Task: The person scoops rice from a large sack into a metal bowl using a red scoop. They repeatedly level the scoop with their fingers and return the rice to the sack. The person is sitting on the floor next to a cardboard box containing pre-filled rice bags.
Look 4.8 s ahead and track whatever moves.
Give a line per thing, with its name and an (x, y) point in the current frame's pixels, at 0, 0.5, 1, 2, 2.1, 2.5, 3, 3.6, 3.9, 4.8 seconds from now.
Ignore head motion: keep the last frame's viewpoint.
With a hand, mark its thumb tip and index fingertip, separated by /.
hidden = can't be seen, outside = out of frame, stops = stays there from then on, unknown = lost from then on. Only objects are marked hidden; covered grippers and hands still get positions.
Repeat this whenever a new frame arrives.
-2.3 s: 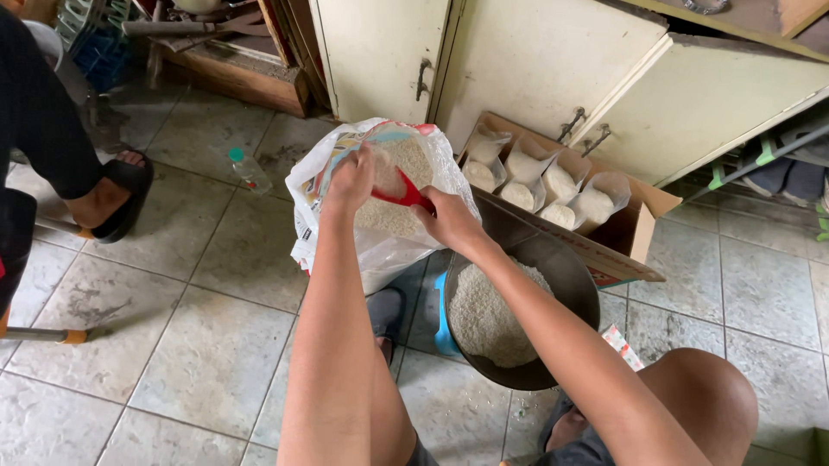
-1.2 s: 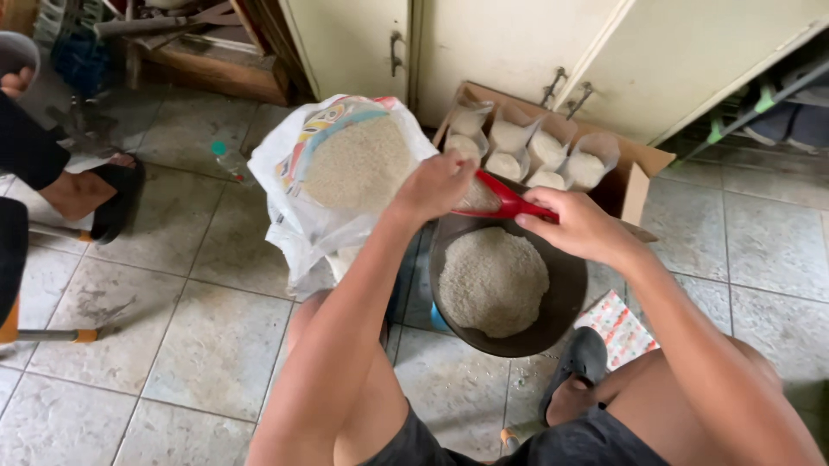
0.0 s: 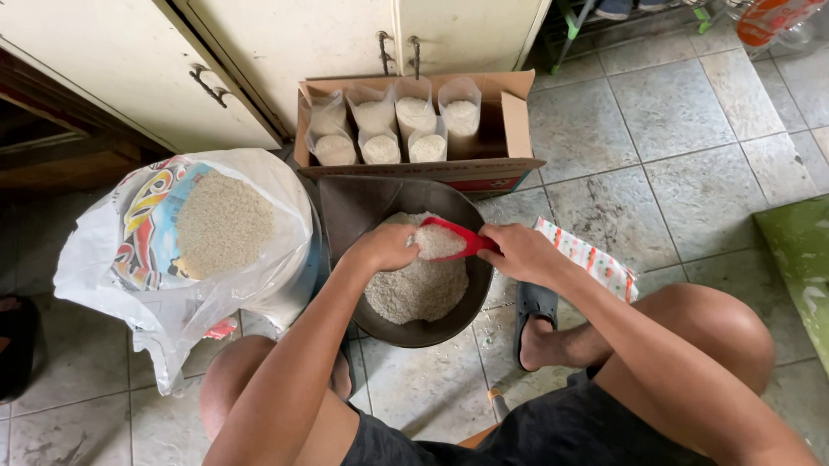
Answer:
red plastic scoop: (451, 241) (451, 244) (449, 253) (450, 251) (449, 250) (445, 239) (411, 221) (228, 225) (241, 202) (226, 217)
left hand: (422, 245)/(416, 232) (404, 251)/(393, 236) (403, 255)/(396, 240) (407, 266)/(403, 247) (409, 271)/(406, 254) (408, 277)/(404, 268) (388, 252)/(379, 259) (213, 239)/(207, 231) (237, 238)/(230, 230) (182, 216)/(198, 219)
right hand: (480, 253)/(482, 243) (480, 256)/(485, 249) (479, 262)/(482, 251) (479, 265)/(481, 254) (480, 263)/(479, 255) (478, 252)/(473, 246) (447, 243)/(448, 231) (268, 237)/(269, 226) (262, 219)/(264, 220) (242, 231)/(253, 222)

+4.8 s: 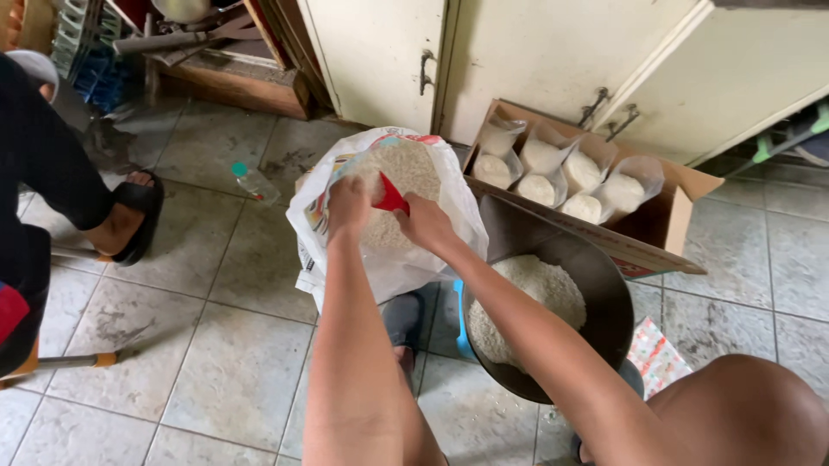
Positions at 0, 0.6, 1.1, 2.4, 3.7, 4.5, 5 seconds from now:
red plastic scoop: (387, 194) (389, 192) (398, 194) (394, 192) (565, 271) (583, 309) (582, 309)
left hand: (355, 177)/(358, 185) (349, 161)/(363, 165) (388, 168)/(383, 182) (354, 141)/(377, 162) (552, 234)/(540, 237) (585, 289)/(563, 284) (575, 290)/(553, 287)
right hand: (397, 213)/(404, 208) (400, 218)/(405, 208) (404, 218)/(410, 209) (415, 219)/(418, 208) (599, 307)/(595, 287) (614, 346)/(613, 328) (610, 344)/(612, 326)

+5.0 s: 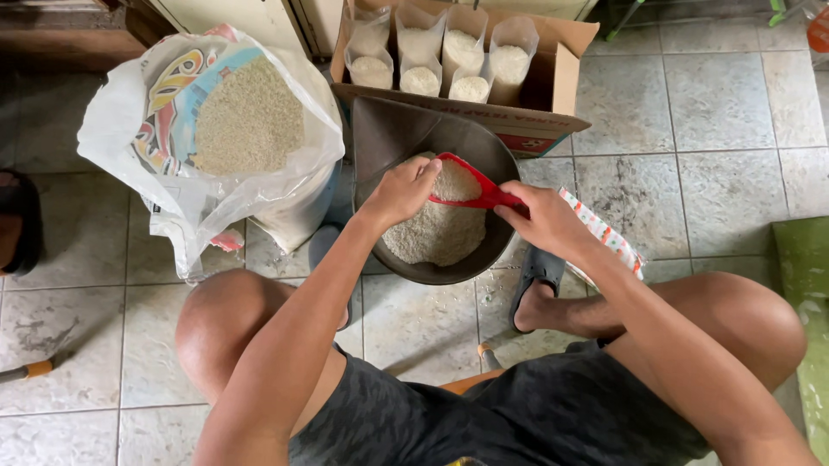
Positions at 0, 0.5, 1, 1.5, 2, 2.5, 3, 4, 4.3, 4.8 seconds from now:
red plastic scoop: (466, 185) (470, 193) (473, 193) (481, 191) (483, 193) (444, 165) (295, 121) (266, 141) (245, 117) (240, 110)
left hand: (443, 164)/(436, 170) (440, 179)/(432, 180) (442, 191)/(436, 192) (435, 200)/(427, 198) (432, 213)/(425, 214) (432, 148)/(415, 176) (236, 99)/(233, 103) (243, 136)/(249, 137) (201, 96)/(201, 83) (169, 65)/(186, 81)
right hand: (496, 211)/(497, 194) (501, 215)/(501, 200) (507, 216)/(508, 202) (513, 212)/(513, 206) (521, 208)/(516, 204) (481, 194)/(481, 180) (343, 140)/(340, 125) (275, 152)/(287, 147) (259, 132)/(269, 127) (266, 134)/(275, 125)

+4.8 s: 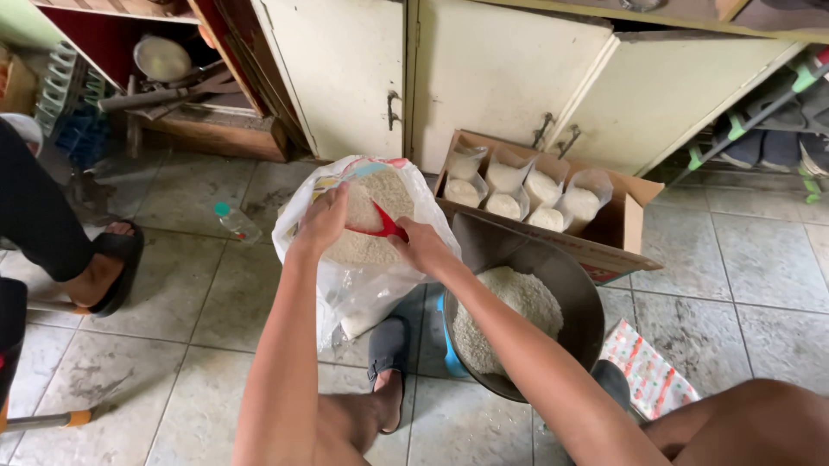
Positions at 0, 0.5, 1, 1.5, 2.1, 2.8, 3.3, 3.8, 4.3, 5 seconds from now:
red plastic scoop: (373, 217) (375, 226) (372, 226) (447, 238) (564, 309) (565, 323) (567, 324) (572, 324) (572, 315) (546, 269)
left hand: (346, 183)/(340, 191) (351, 184)/(345, 194) (350, 183)/(346, 203) (431, 199)/(416, 218) (560, 282)/(539, 281) (533, 306)/(516, 312) (519, 312)/(511, 311) (512, 318)/(507, 320) (512, 321)/(507, 323) (536, 254)/(506, 259)
right hand: (391, 240)/(395, 233) (396, 247)/(398, 238) (392, 248)/(395, 239) (478, 263)/(476, 252) (591, 332)/(587, 323) (598, 348)/(594, 336) (596, 347)/(593, 338) (600, 346)/(601, 337) (607, 339)/(596, 333) (578, 304)/(579, 292)

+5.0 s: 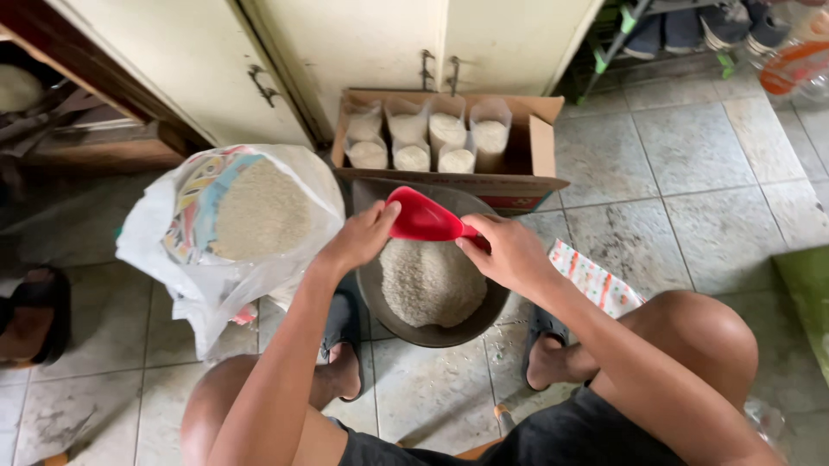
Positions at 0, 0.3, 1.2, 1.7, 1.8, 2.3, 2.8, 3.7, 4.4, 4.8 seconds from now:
red plastic scoop: (426, 217) (352, 214) (290, 219) (265, 201) (263, 198) (252, 209) (265, 210) (257, 205) (363, 221) (473, 252)
left hand: (407, 205)/(395, 215) (317, 194)/(331, 226) (264, 241)/(268, 232) (235, 210)/(238, 204) (224, 205)/(223, 197) (199, 190)/(218, 196) (216, 183)/(240, 190) (231, 194)/(223, 181) (330, 186)/(338, 213) (458, 233)/(449, 240)
right hand: (461, 245)/(462, 233) (398, 237)/(395, 220) (310, 220)/(311, 224) (279, 215)/(286, 210) (278, 209)/(285, 204) (275, 227)/(280, 215) (288, 228)/(294, 216) (285, 225)/(290, 214) (405, 239)/(406, 229) (510, 273)/(506, 258)

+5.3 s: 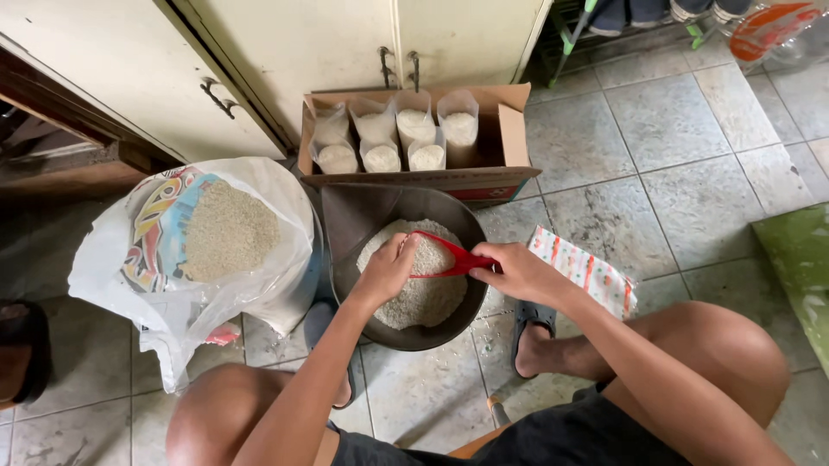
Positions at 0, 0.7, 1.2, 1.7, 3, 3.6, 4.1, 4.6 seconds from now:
red plastic scoop: (442, 256) (442, 257) (453, 261) (457, 263) (380, 250) (247, 220) (265, 240) (215, 220)
left hand: (421, 239)/(419, 248) (411, 241)/(412, 246) (411, 244)/(412, 257) (411, 244)/(413, 255) (351, 227)/(360, 253) (230, 248)/(232, 241) (205, 254)/(208, 250) (163, 230)/(167, 221)
right hand: (475, 270)/(470, 264) (471, 274)/(470, 265) (482, 273)/(479, 267) (489, 276)/(488, 268) (427, 266)/(422, 253) (267, 215)/(269, 220) (276, 242)/(284, 237) (243, 232)/(251, 226)

